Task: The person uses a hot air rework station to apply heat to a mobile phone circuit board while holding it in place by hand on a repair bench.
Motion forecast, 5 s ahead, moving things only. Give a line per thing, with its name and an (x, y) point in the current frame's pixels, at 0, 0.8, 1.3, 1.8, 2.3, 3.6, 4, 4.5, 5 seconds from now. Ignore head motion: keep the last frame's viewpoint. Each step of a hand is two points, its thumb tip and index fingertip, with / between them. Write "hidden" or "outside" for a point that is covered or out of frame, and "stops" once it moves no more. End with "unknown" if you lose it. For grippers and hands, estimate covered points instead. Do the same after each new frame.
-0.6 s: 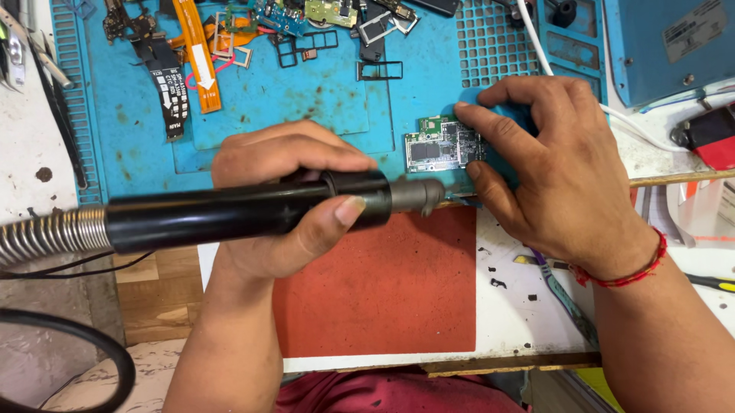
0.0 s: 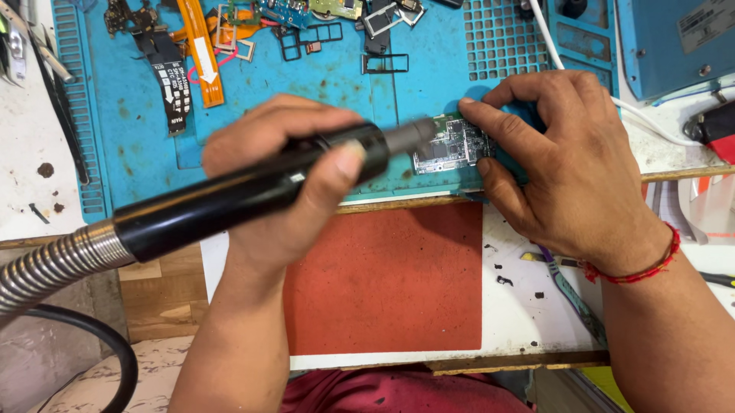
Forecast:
black hot air gun handpiece: (270, 186) (276, 197) (284, 205) (294, 207) (285, 196) (288, 180) (299, 212) (276, 201) (252, 205)
green phone circuit board: (451, 143) (452, 142) (451, 144) (448, 140) (449, 142) (448, 145) (445, 144) (444, 143) (461, 129)
left hand: (360, 160)/(349, 133) (367, 169)/(358, 141) (376, 179)/(366, 147) (383, 184)/(371, 147) (373, 172)/(361, 140) (390, 174)/(377, 141) (392, 180)/(374, 149) (366, 163)/(354, 137) (337, 159)/(336, 141)
right hand: (488, 160)/(469, 108) (483, 165)/(469, 108) (483, 164)/(467, 109) (482, 162)/(477, 84) (484, 165)/(479, 83) (489, 162)/(480, 86) (486, 163)/(478, 86) (488, 161)/(479, 82) (501, 151)/(473, 96)

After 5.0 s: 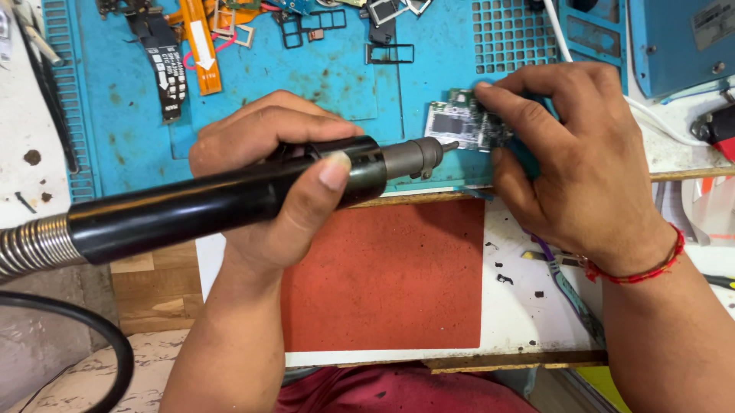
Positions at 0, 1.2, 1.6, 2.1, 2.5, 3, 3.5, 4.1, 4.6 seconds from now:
black hot air gun handpiece: (253, 195) (281, 180) (286, 184) (265, 177) (273, 185) (273, 184) (275, 183) (267, 175) (272, 189)
green phone circuit board: (469, 123) (477, 133) (478, 136) (476, 136) (476, 130) stops
left hand: (343, 149)/(342, 131) (371, 150)/(360, 126) (381, 155)/(364, 124) (356, 143)/(347, 120) (360, 140)/(349, 118) (361, 141)/(350, 116) (369, 151)/(360, 127) (374, 153)/(365, 135) (372, 169)/(358, 133)
right hand: (509, 147)/(483, 88) (506, 156)/(479, 99) (500, 162)/(484, 93) (502, 158)/(487, 98) stops

